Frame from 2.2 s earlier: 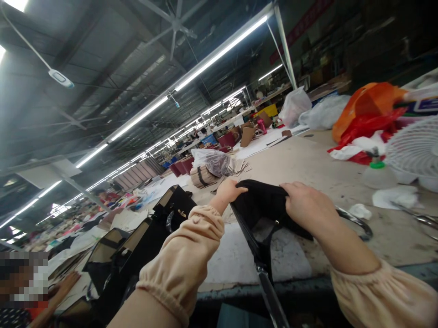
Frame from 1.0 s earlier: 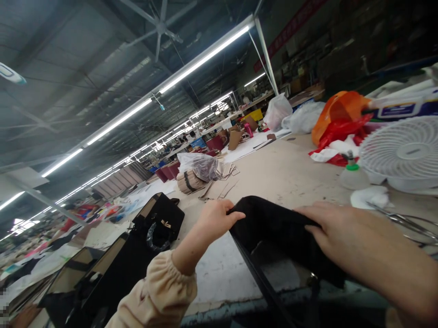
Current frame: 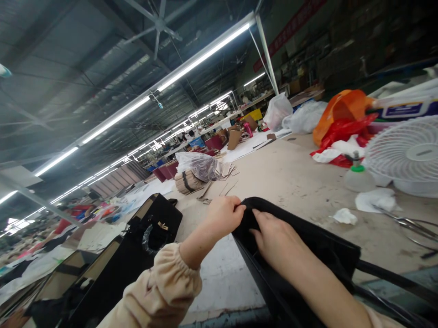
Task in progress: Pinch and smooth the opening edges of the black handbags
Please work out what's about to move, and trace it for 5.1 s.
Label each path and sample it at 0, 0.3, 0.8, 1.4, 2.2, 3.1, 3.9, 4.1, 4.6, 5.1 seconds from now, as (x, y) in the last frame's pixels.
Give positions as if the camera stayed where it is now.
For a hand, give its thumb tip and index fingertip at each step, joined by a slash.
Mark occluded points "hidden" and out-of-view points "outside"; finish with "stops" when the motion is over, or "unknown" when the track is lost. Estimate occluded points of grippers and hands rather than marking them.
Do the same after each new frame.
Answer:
left hand: (243, 207)/(239, 216) (243, 209)/(237, 220) (243, 211)/(235, 222) (241, 209)/(232, 221) (241, 219)/(242, 220) (244, 216)/(239, 220) (249, 205)/(241, 218) (247, 207)/(238, 217) (241, 198)/(233, 219) (238, 189)/(239, 216)
right hand: (257, 227)/(252, 210) (254, 218)/(253, 216) (254, 213)/(253, 217) (250, 217)/(249, 221) (251, 220)/(256, 224) (253, 218)/(254, 223) (252, 219)/(252, 221) (254, 220)/(252, 222) (252, 231)/(258, 239) (255, 228)/(256, 234)

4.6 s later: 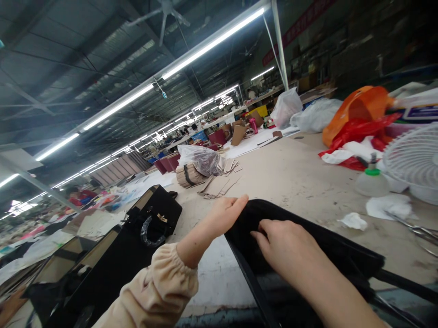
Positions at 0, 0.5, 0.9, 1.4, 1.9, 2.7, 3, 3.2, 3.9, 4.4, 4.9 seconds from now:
black handbag with wrapped handles: (291, 260) (296, 255) (295, 252) (276, 239) (281, 238) (278, 239) (275, 239) (275, 239) (275, 238) (274, 239) (269, 238)
left hand: (248, 196)/(238, 217) (247, 186)/(245, 214) (256, 201)/(246, 210) (256, 204)/(244, 213) (247, 209)/(238, 220) (253, 199)/(253, 204) (251, 199)/(249, 204) (250, 198)/(246, 204) (246, 205)/(243, 213) (248, 202)/(246, 209) (246, 198)/(243, 205)
right hand: (257, 231)/(263, 239) (261, 228)/(261, 235) (259, 232)/(257, 237) (297, 222)/(298, 222) (304, 219)/(298, 221) (302, 218)/(299, 223) (301, 221)/(295, 222) (300, 220)/(297, 224) (298, 219)/(298, 225) (295, 220)/(296, 225) (293, 222)/(292, 223)

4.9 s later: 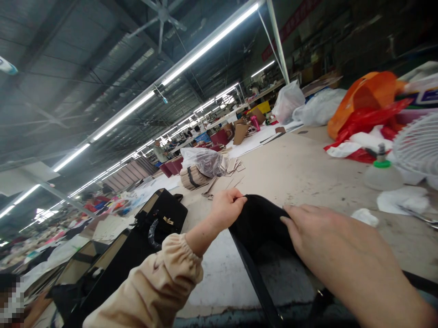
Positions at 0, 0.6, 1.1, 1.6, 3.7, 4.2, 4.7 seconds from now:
black handbag with wrapped handles: (269, 239) (265, 244) (285, 249) (286, 262) (255, 274) (277, 264) (273, 283)
left hand: (245, 199)/(242, 205) (232, 215)/(223, 225) (234, 211)/(228, 219) unknown
right hand: (292, 222)/(291, 223) (291, 221)/(291, 220) (372, 223)/(354, 214) (349, 236)/(348, 235) (229, 294)/(261, 322) (303, 212)/(305, 205) outside

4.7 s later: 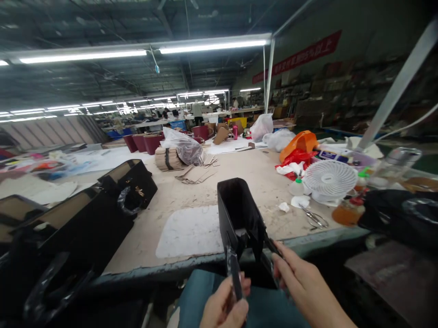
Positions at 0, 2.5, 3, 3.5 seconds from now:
black handbag with wrapped handles: (241, 221) (230, 223) (254, 228) (236, 221)
left hand: (245, 297)/(244, 272) (244, 284)/(243, 278) (208, 234)/(210, 232) (232, 285)/(236, 276)
right hand: (273, 256)/(264, 242) (268, 215)/(268, 233) (267, 259)/(246, 255) (234, 271)/(244, 243)

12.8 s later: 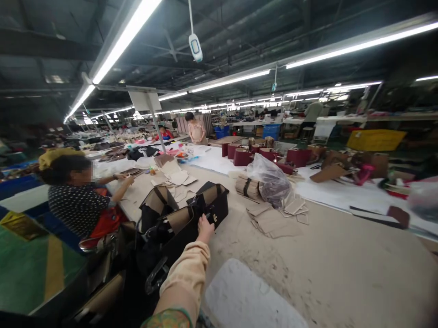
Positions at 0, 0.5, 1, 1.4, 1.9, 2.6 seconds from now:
black handbag with gold clasp and loose lining: (212, 208) (233, 200) outside outside outside outside
left hand: (213, 220)/(208, 216) (235, 195)/(234, 201) (340, 247)/(350, 254) (360, 325)/(347, 309) outside (258, 300)/(253, 306)

